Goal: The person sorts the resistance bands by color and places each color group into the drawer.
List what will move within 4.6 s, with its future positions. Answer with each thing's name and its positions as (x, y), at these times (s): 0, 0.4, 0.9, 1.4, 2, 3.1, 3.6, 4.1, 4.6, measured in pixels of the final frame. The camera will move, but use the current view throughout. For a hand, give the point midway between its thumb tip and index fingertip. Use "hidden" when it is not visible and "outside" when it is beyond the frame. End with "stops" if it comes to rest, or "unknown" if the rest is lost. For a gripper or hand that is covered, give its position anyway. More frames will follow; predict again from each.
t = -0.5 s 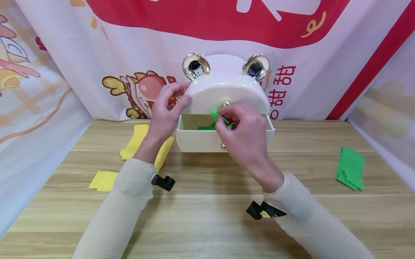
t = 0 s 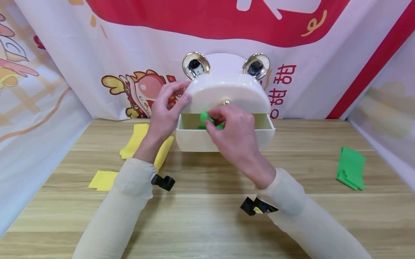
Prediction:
green resistance band: (208, 119) (218, 128) hidden hidden hidden hidden hidden hidden hidden
right hand: (202, 118) (198, 122) (211, 124) (254, 119) (311, 104) (361, 118) (347, 144) (349, 169) (342, 178)

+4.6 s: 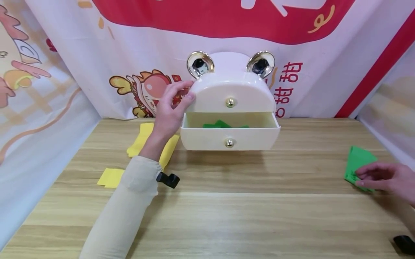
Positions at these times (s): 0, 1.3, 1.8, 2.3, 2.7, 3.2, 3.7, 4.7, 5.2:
green resistance band: (359, 165) (350, 159) (322, 145) (310, 134) (302, 128) (294, 118) (286, 102) (264, 92) (258, 99)
right hand: (351, 178) (347, 146) (331, 127) (317, 113) (309, 100) (298, 84) (290, 68) (276, 53) (270, 67)

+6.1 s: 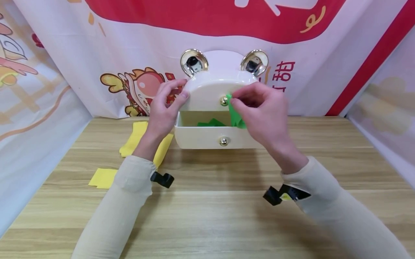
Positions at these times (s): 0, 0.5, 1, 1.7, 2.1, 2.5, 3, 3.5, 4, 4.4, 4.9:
green resistance band: (236, 114) (216, 116) (207, 117) (215, 123) (215, 123) (215, 123) (215, 123) (215, 123) hidden hidden hidden
white rectangular drawer with gold knob: (224, 135) (224, 135) (224, 135) (224, 135) (224, 135) (224, 135) (224, 136) (224, 133) (224, 127) (223, 123) (222, 123)
right hand: (228, 96) (210, 105) (197, 112) (197, 113) (217, 117) (227, 139) (221, 145) (221, 142) (221, 134) (219, 128) (224, 124)

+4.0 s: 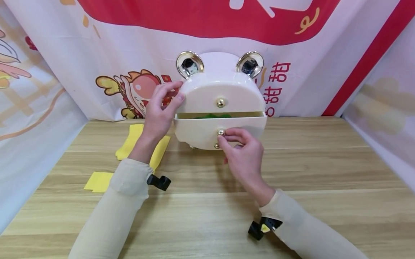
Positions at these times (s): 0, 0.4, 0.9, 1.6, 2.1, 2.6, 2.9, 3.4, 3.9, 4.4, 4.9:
left hand: (180, 88) (180, 88) (180, 88) (181, 88) (180, 90) (185, 130) (205, 146) (216, 147) (217, 144) stops
right hand: (218, 135) (216, 130) (220, 125) (244, 84) stops

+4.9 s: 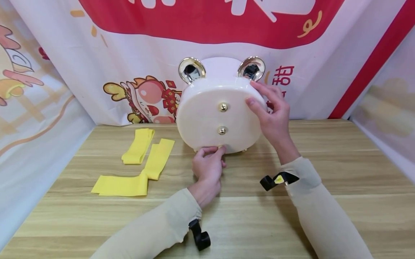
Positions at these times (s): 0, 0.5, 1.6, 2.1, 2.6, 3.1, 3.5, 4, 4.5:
white curved drawer with gold knob: (221, 146) (222, 147) (222, 148) (221, 148) (221, 151) (222, 157) stops
left hand: (220, 147) (220, 149) (220, 151) (219, 150) (220, 156) (221, 164) (220, 167) (202, 161) (168, 163)

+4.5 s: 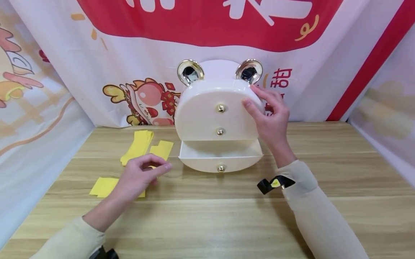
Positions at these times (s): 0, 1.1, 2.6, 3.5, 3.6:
yellow resistance band: (109, 188) (128, 188) (134, 158) (181, 131) (192, 130)
left hand: (167, 164) (142, 181) (125, 143) (169, 113) (176, 112)

